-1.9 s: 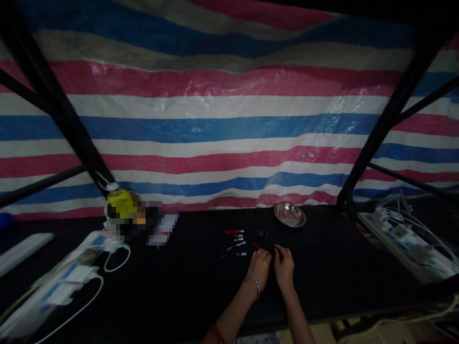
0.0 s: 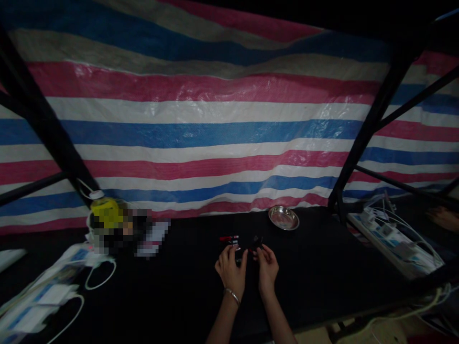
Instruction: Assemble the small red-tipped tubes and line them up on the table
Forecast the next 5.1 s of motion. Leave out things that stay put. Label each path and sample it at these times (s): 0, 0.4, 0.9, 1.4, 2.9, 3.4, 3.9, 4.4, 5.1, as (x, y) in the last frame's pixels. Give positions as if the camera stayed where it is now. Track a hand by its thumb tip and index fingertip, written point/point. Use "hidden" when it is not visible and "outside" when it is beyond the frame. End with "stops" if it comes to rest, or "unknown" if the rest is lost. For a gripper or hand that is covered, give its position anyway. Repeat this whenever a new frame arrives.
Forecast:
black pen cap: (255, 251) (246, 243) (242, 244) hidden hidden hidden hidden hidden hidden
left hand: (242, 253)/(237, 247) (226, 257)/(221, 249) (229, 256)/(232, 248) (231, 257)/(233, 249) (218, 252)/(219, 250) (219, 254)/(219, 254) (233, 263)/(237, 253) (231, 258)/(235, 249) (257, 253)/(263, 242)
right hand: (258, 248)/(261, 245) (246, 243)/(247, 239) (242, 247)/(244, 241) (238, 252)/(238, 246) (243, 246)/(242, 243) (242, 253)/(238, 249) (242, 253)/(237, 249) (263, 248)/(261, 240) (264, 243)/(260, 239)

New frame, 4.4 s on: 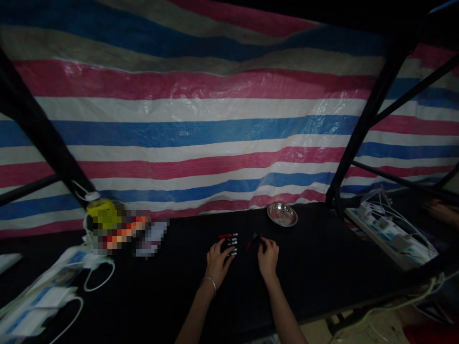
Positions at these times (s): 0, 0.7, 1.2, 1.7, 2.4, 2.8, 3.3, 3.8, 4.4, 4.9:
black pen cap: hidden hidden (260, 241) (256, 240) (254, 240) (252, 241) (244, 241) stops
left hand: (231, 255)/(235, 247) (256, 250)/(262, 239) (255, 250)/(260, 248) (252, 244)/(254, 241) (250, 243)/(251, 241) (249, 243)/(249, 241) (240, 244)/(241, 238) (219, 249)/(216, 244) (223, 247)/(223, 242) (225, 248)/(226, 242)
right hand: (262, 244)/(260, 237) (263, 240)/(259, 236) (263, 240)/(260, 239) (260, 236)/(258, 235) (260, 239)/(257, 238) (255, 240)/(252, 239) (247, 244)/(247, 239) (242, 238)/(245, 237) (241, 244)/(244, 239) (244, 243)/(247, 238)

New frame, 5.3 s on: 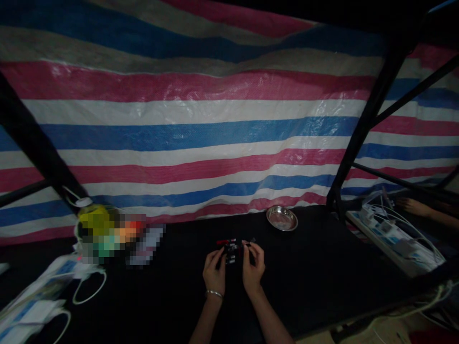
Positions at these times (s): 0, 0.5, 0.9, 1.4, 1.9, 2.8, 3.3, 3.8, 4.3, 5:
black pen with silver tip: (230, 247) (230, 246) (231, 247) (223, 252) stops
left hand: (224, 255)/(224, 248) (227, 254)/(226, 248) (221, 253)/(223, 247) (208, 255)/(207, 250) (210, 256)/(210, 252) (209, 257)/(210, 253) (224, 256)/(223, 249) (249, 276)/(252, 266) (244, 279)/(246, 277) (236, 284)/(243, 278)
right hand: (246, 250)/(249, 244) (239, 250)/(239, 245) (243, 243)/(243, 243) (236, 252)/(233, 248) (237, 252)/(233, 248) (251, 249)/(246, 244) (247, 250)/(243, 249) (262, 244)/(259, 238) (269, 243)/(268, 241) (254, 243)/(253, 244)

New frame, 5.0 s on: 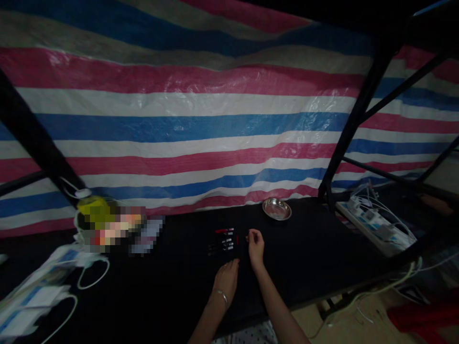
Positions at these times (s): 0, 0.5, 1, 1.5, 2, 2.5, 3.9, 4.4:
black pen cap: (247, 238) (249, 233) (240, 235) (236, 237) (236, 234) (236, 238) (234, 237) (241, 232)
left hand: (233, 267)/(240, 263) (235, 267)/(234, 272) (234, 276)/(235, 274) (226, 290)/(237, 274) (227, 258)/(227, 261) (234, 243)/(232, 237) (233, 241)/(235, 232) (219, 239)/(212, 232)
right hand: (250, 231)/(249, 232) (252, 231)/(253, 233) (243, 233)/(245, 230) (239, 237)/(238, 233) (240, 235)/(240, 231) (239, 236)/(238, 235) (236, 239)/(235, 234) (242, 231)/(243, 227)

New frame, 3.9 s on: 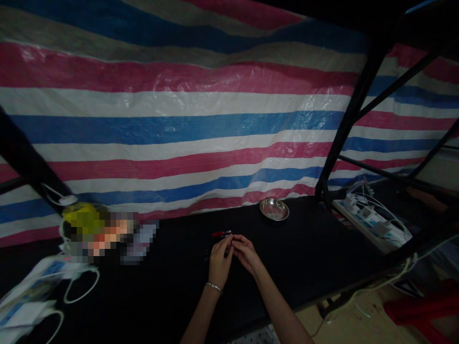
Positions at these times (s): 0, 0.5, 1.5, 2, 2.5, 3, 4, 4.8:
black pen cap: (232, 241) (239, 234) (237, 234) hidden hidden hidden hidden hidden
left hand: (231, 245)/(232, 235) (216, 243)/(209, 236) (216, 245)/(217, 239) (218, 246)/(218, 239) (219, 245)/(218, 239) (208, 241)/(206, 238) (205, 242)/(202, 237) (212, 244)/(211, 242)
right hand: (233, 242)/(233, 237) (239, 234)/(241, 230) (237, 234)/(241, 230) (231, 240)/(231, 232) (234, 235)/(235, 233) (230, 237)/(230, 236) (229, 238)/(228, 236) (236, 253)/(236, 251)

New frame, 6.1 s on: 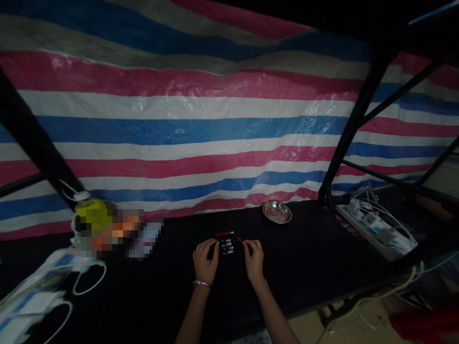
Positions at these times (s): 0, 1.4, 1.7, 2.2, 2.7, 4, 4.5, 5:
red pen with silver tip: (224, 234) (224, 234) (224, 234) (224, 234) (224, 234) (224, 234) (215, 231) (203, 233)
red pen cap: (240, 240) (227, 248) (227, 249) (225, 249) (224, 252) hidden hidden hidden
left hand: (218, 245)/(218, 242) (220, 249)/(219, 241) (219, 248)/(217, 241) (219, 247)/(217, 239) (222, 247)/(220, 238) (214, 240)/(213, 234) (214, 240)/(207, 232) (206, 241)/(203, 237)
right hand: (245, 244)/(241, 243) (231, 254)/(227, 244) (231, 254)/(228, 244) (230, 254)/(226, 245) (228, 256)/(223, 247) (236, 229)/(238, 230) (225, 222)/(224, 220) (216, 227)/(214, 220)

